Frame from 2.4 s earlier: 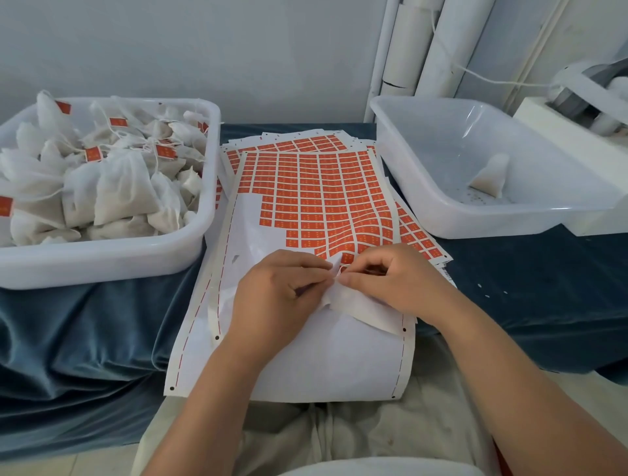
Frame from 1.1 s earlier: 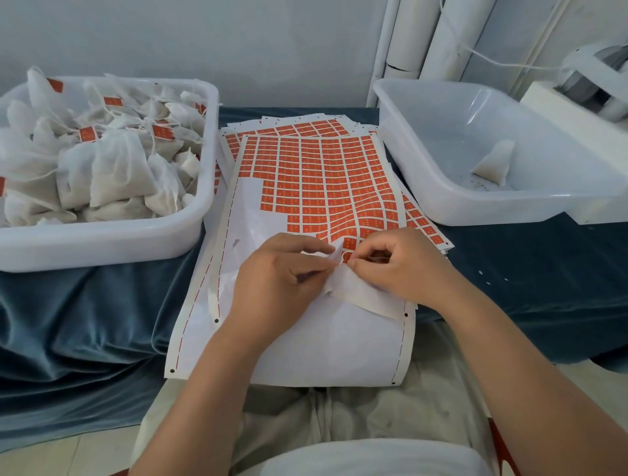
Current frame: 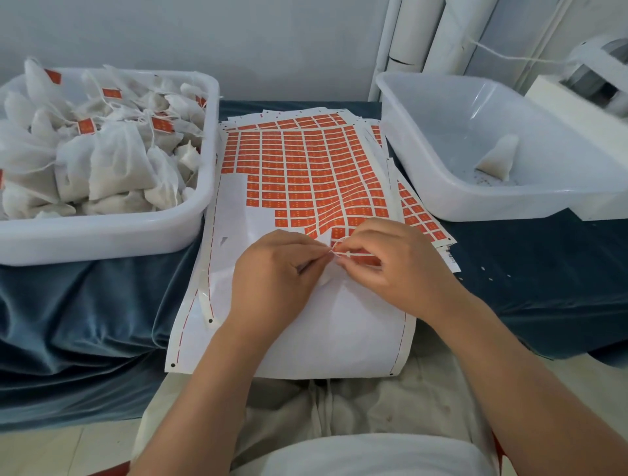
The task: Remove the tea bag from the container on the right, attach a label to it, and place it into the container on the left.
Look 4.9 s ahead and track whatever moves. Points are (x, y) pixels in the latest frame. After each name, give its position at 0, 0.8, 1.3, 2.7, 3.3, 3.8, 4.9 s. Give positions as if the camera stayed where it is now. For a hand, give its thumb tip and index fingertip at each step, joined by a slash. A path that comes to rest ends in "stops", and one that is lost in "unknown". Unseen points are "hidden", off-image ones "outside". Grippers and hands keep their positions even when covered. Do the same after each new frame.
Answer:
white tea bag: hidden hidden hidden (398, 290) (443, 275) (338, 286) (297, 324)
small orange label: (339, 249) (340, 248) (343, 250) (350, 210) (339, 235) (329, 253) (329, 255)
left hand: (323, 260)/(323, 249) (319, 257)/(320, 256) (324, 258)/(322, 260) (337, 220)/(349, 230) (329, 239)/(337, 244) (323, 248)/(349, 247) (334, 229)/(326, 274)
right hand: (338, 258)/(342, 249) (338, 256)/(350, 257) (342, 250)/(345, 261) (378, 181)/(361, 193) (444, 181)/(426, 155) (352, 229)/(342, 214) (352, 208)/(345, 195)

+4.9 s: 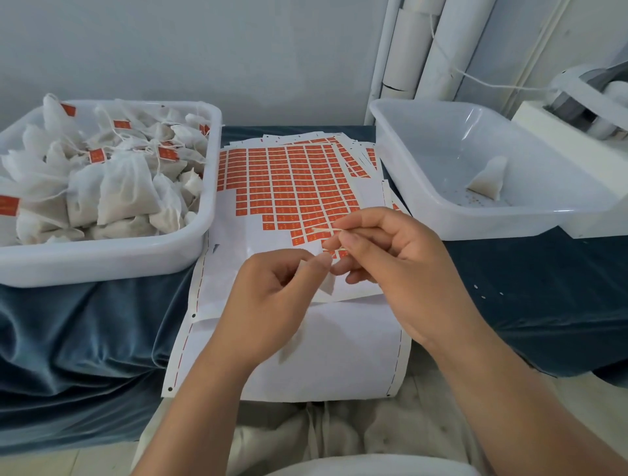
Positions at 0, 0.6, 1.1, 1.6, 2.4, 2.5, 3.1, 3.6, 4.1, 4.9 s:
white tea bag: (291, 343) (292, 322) (285, 317) (272, 321) (285, 335) (296, 335) (305, 319) (309, 315) (118, 64) (76, 99)
small orange label: (323, 276) (326, 258) (326, 258) (322, 260) (333, 278) (338, 285) (329, 262) (318, 266) outside (43, 116)
left hand: (326, 252)/(320, 294) (325, 247)/(334, 258) (302, 247)/(321, 264) (322, 270)/(325, 270) (333, 266)/(336, 282) (340, 269)/(345, 281) (318, 251)/(331, 256) (322, 260)/(328, 269) (96, 2)/(114, 32) (229, 108)/(238, 126)
right hand: (343, 232)/(337, 220) (358, 222)/(353, 208) (365, 217)/(360, 204) (364, 217)/(358, 205) (356, 219)/(352, 208) (354, 220)/(350, 210) (320, 269)/(330, 293) (329, 266)/(345, 287) (343, 248)/(340, 273) (333, 262)/(326, 242)

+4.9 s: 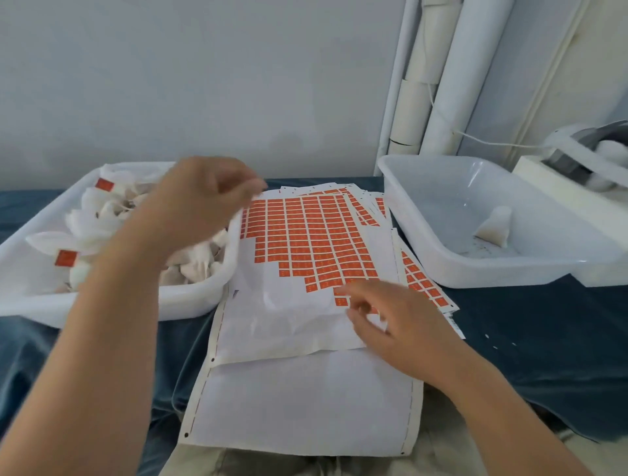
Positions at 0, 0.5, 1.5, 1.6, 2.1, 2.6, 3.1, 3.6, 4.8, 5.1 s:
white tea bag: (140, 176) (119, 185) stops
white tea bag: hidden hidden (451, 201) (432, 223) (365, 310) (356, 311) (339, 323) (324, 318) hidden hidden
sheet of orange labels: (306, 268) (306, 268) (306, 268) (306, 268) (306, 268) (306, 268) (306, 268) (306, 268) (312, 276) (322, 279)
left hand: (255, 179)/(262, 192) (326, 279)/(332, 293) (327, 279)/(330, 296) (332, 279)/(335, 284) (348, 297)/(360, 298) (335, 290)/(316, 275) (337, 295)/(358, 303) (344, 302)/(352, 301) (340, 321)/(318, 307) (316, 310)/(320, 305)
right hand: (343, 311)/(337, 292) (426, 213)/(428, 202) (454, 188)/(459, 192) (433, 205)/(439, 208) (361, 280)/(357, 272) (354, 281)/(361, 265) (364, 272)/(355, 267) (362, 300)/(381, 328) (352, 305)/(356, 303) (334, 315)/(347, 301)

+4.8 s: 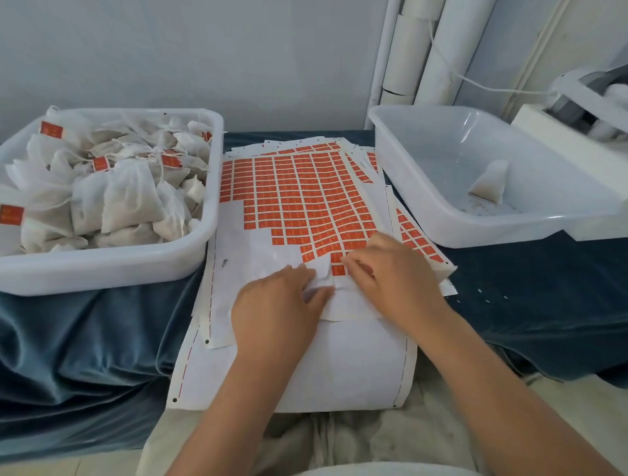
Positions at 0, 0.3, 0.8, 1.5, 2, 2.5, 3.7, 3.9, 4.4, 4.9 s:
white tea bag: hidden hidden hidden hidden hidden hidden (423, 286) (390, 301) (378, 294) (333, 316)
small orange label: hidden hidden hidden (339, 251) (332, 249) (330, 251) (383, 212) (356, 223) (300, 240) (332, 255)
sheet of orange labels: (301, 234) (312, 235) (319, 237) (324, 237) (319, 236) (322, 239) (309, 236) stops
left hand: (332, 279)/(308, 265) (307, 268)/(311, 262) (309, 253)/(325, 254) (318, 256)/(332, 269) (312, 252)/(326, 266) (326, 260)/(330, 253) (325, 257)/(294, 222) (321, 246)/(316, 235) (302, 235)/(303, 246) (345, 248)/(339, 263)
right hand: (344, 263)/(348, 261) (325, 272)/(339, 259) (329, 256)/(340, 243) (339, 257)/(349, 276) (330, 254)/(333, 262) (332, 255)/(334, 253) (405, 210)/(393, 214) (378, 224)/(361, 226) (378, 224)/(357, 194) (347, 247)/(341, 205)

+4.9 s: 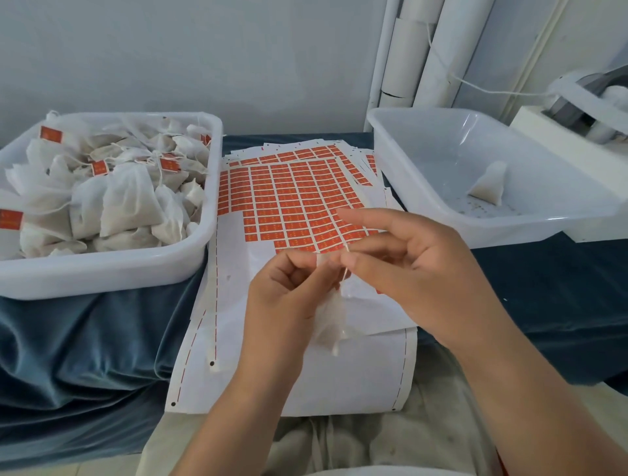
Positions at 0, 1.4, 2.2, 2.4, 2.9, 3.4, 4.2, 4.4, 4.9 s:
white tea bag: (331, 320) (325, 319) (312, 332) (313, 332) (315, 329) (326, 330) (202, 173) (114, 37) (158, 125)
small orange label: (330, 259) (341, 268) (339, 274) (331, 264) (327, 262) (328, 267) (161, 88) outside (100, 49)
left hand: (343, 252)/(338, 267) (322, 246)/(348, 278) (336, 259)/(339, 280) (326, 254)/(338, 263) (321, 251)/(338, 261) (316, 254)/(326, 270) (157, 80)/(169, 98) outside/(87, 4) (162, 118)/(164, 109)
right hand: (345, 251)/(339, 209) (351, 235)/(345, 219) (354, 222)/(353, 188) (338, 222)/(340, 222) (334, 257)/(334, 274) (329, 265)/(330, 279) (344, 250)/(325, 270) (335, 264)/(321, 292) (346, 253)/(342, 258)

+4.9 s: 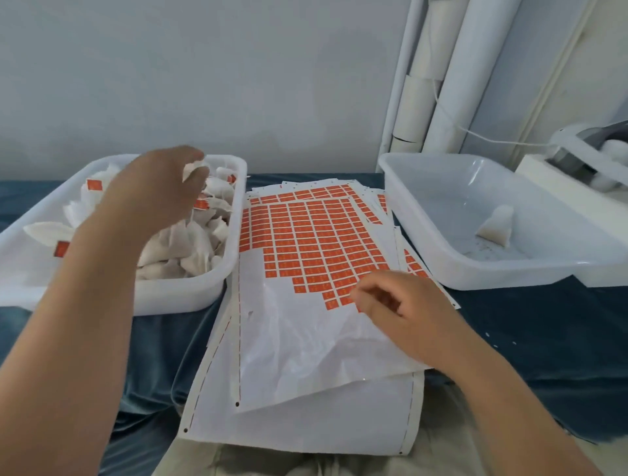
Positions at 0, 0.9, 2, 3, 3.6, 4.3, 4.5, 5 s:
white tea bag: (194, 172) (149, 175) stops
white tea bag: (496, 226) (497, 205) (336, 290) (343, 361) (363, 320) hidden hidden hidden
small orange label: (160, 118) (160, 178) stops
left hand: (198, 166)/(200, 157) (332, 275)/(334, 292) (337, 270)/(352, 265) (354, 302)/(366, 329) (339, 282)/(357, 299) (342, 312)/(324, 303) (327, 302)/(323, 308) (322, 280)/(310, 265)
right hand: (354, 292)/(351, 295) (512, 186)/(495, 200) (360, 288)/(331, 273) (366, 310)/(389, 325) (416, 252)/(407, 266) (355, 307)/(361, 306) (343, 315)/(348, 300) (381, 270)/(371, 266)

